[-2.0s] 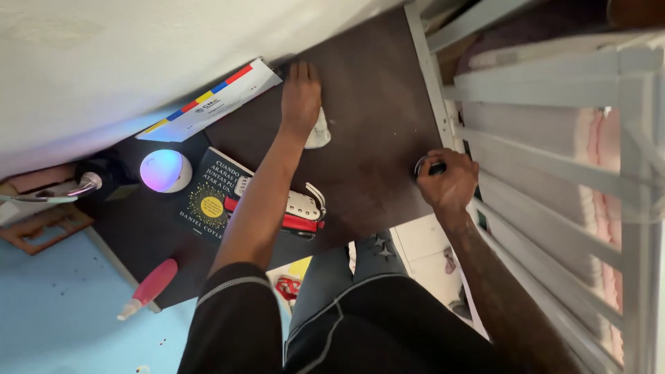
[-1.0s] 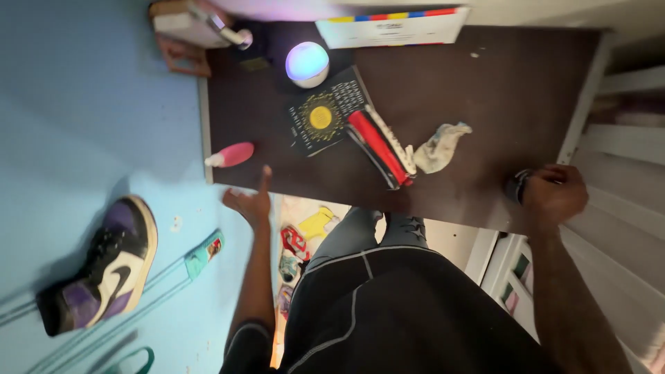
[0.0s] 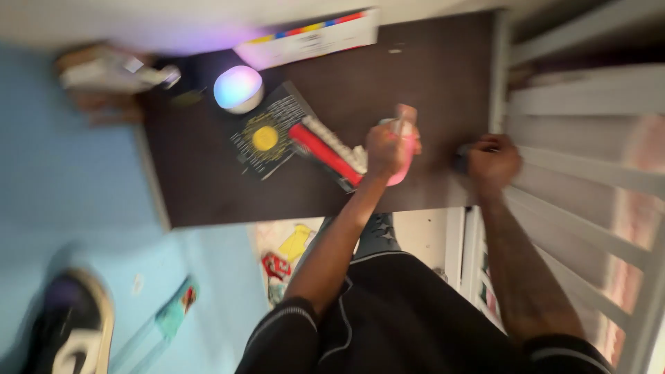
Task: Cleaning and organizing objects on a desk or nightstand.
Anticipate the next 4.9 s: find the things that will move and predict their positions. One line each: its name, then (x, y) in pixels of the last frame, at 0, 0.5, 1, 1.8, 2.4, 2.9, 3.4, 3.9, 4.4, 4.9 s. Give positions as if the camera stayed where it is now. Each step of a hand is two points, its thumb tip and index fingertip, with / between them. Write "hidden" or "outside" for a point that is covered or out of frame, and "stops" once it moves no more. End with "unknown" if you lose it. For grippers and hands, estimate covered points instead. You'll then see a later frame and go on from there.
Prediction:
white cleaning cloth: (359, 158) (359, 158) (359, 158) (387, 152) (391, 89) (387, 87) (397, 100) (398, 94) (399, 96) (396, 99)
pink spray bottle: (401, 154) (375, 93) (294, 86) (299, 72) stops
black bottle: (465, 159) (466, 152) (462, 151) (465, 147) (473, 140) stops
left hand: (407, 112)/(413, 138) (387, 73)/(379, 100) (279, 66)/(286, 66) (401, 112)/(400, 108) (378, 51)/(382, 41) (381, 51)/(383, 45) (383, 64)/(385, 54) (386, 42)/(385, 38) (388, 48)/(387, 42) (385, 52)/(387, 45)
right hand: (490, 144)/(488, 138) (485, 141)/(483, 135) (477, 138)/(479, 132) stops

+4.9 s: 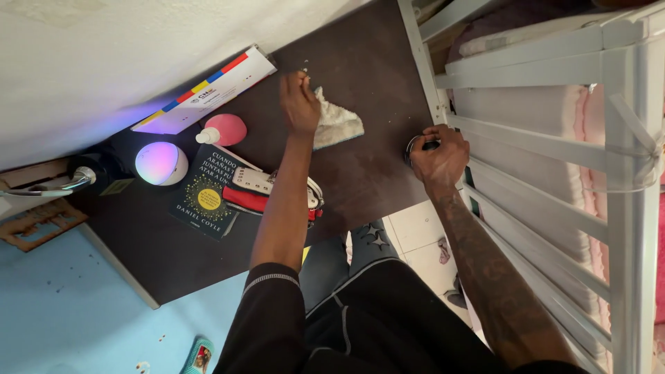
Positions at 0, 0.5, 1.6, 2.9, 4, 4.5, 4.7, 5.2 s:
white cleaning cloth: (335, 122) (336, 122) (340, 125) (341, 133) (345, 132) (347, 134) (345, 138) (343, 140)
black bottle: (419, 149) (419, 145) (419, 140) (419, 146) (414, 148) (411, 154) stops
left hand: (305, 80)/(305, 72) (315, 89)/(311, 72) (312, 80)/(308, 62) (324, 89)/(304, 49) (331, 95)/(310, 59) (331, 93)/(312, 64) (331, 94)/(309, 64) (328, 94)/(300, 61)

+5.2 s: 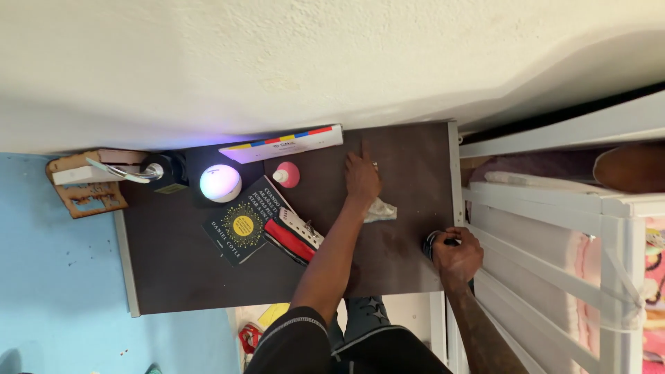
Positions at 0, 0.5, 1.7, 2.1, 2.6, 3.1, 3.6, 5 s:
white cleaning cloth: (380, 211) (380, 210) (386, 147) (407, 211) (423, 232) (421, 149) hidden (354, 149)
black bottle: (436, 244) (436, 241) (448, 230) (448, 231) (461, 222) (468, 288) (514, 349) (442, 275)
left hand: (377, 170)/(363, 140) (374, 174)/(368, 145) (379, 156)/(383, 137) (400, 213)/(399, 201) (411, 247)/(427, 231) (416, 148)/(426, 126) (449, 291)/(468, 281) (372, 167)/(355, 142)
right hand: (451, 236)/(452, 231) (452, 233)/(451, 229) (457, 224)/(460, 220) (456, 222)/(458, 219) (475, 211)/(477, 207) (452, 291)/(481, 272) (494, 351)/(532, 347) (432, 286)/(451, 261)

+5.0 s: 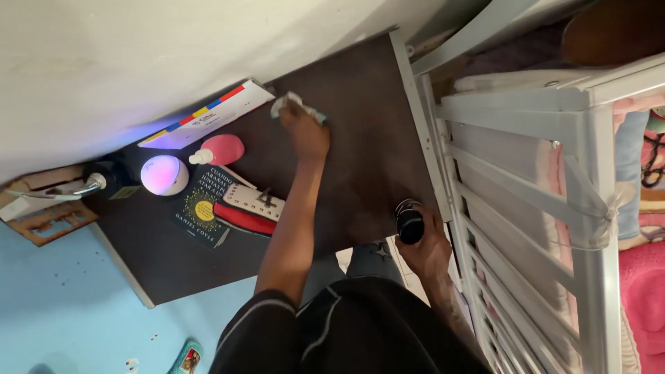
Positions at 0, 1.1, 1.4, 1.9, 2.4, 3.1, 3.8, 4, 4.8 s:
white cleaning cloth: (291, 105) (330, 115) (331, 108) (320, 133) (317, 128) (316, 102) (320, 111) (318, 93) (320, 106)
left hand: (318, 121)/(290, 97) (321, 121)/(313, 108) (327, 123)/(325, 107) (312, 117)/(310, 100) (310, 101)/(306, 82) (316, 103)/(308, 84) (317, 112)/(299, 100) (314, 98)/(297, 82) (313, 111)/(309, 93)

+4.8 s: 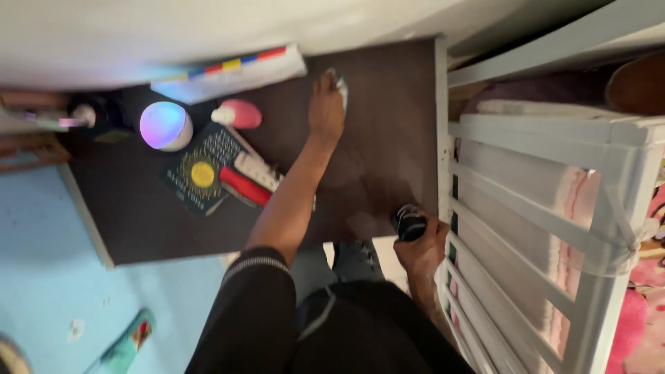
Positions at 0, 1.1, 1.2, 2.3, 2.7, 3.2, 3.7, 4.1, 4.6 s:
white cleaning cloth: (341, 91) (341, 120) (343, 122) (347, 136) (340, 142) (346, 167) (353, 130) (374, 100) (399, 63)
black bottle: (409, 223) (413, 222) (412, 223) (417, 221) (417, 221) (412, 220) (423, 277) (418, 319) (404, 342)
left hand: (333, 95)/(332, 77) (331, 92)/(330, 82) (331, 94)/(332, 86) (337, 102)/(341, 95) (331, 106)/(335, 96) (377, 164)/(385, 156) (365, 89)/(351, 77) (377, 267)/(390, 255) (418, 92)/(429, 81)
right hand: (406, 238)/(421, 213) (408, 238)/(424, 212) (408, 237)/(423, 210) (414, 237)/(428, 209) (414, 236)/(427, 210) (411, 235)/(423, 210) (406, 288)/(440, 273) (397, 323)/(435, 321) (384, 340)/(420, 342)

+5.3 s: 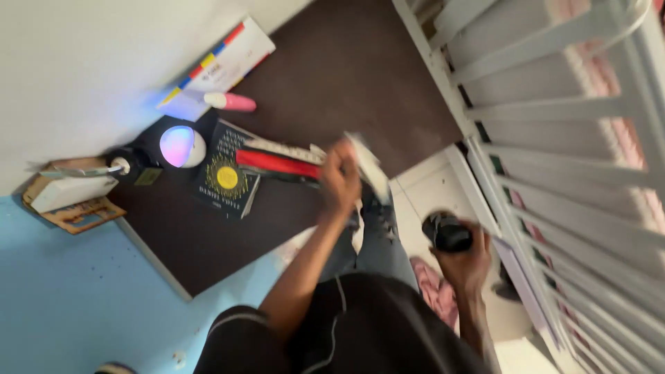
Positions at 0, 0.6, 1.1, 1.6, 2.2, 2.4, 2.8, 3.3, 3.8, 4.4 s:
white cleaning cloth: (368, 166) (399, 231) (248, 220) (244, 228) (251, 222) (251, 222) (251, 222) (251, 222) (250, 233) (301, 141)
black bottle: (448, 232) (440, 235) (407, 209) (392, 141) (398, 153) (408, 150) (405, 148) (410, 155) (410, 168) (413, 175)
red and white studded pouch: (281, 161) (281, 161) (281, 161) (281, 161) (286, 156) (301, 137) outside outside stops
left hand: (350, 152)/(350, 148) (398, 234)/(402, 221) (262, 225)/(244, 221) (261, 229)/(242, 224) (324, 151)/(272, 169) (315, 133)/(280, 151) outside (370, 62)/(355, 31) (270, 216)/(256, 217) (322, 141)/(300, 132)
right hand: (431, 247)/(459, 224) (426, 250)/(453, 225) (398, 225)/(420, 197) (386, 159)/(404, 127) (386, 157)/(408, 117) (395, 162)/(415, 124) (397, 168)/(412, 125) (404, 175)/(409, 137) (403, 185)/(409, 146) (407, 192)/(411, 156)

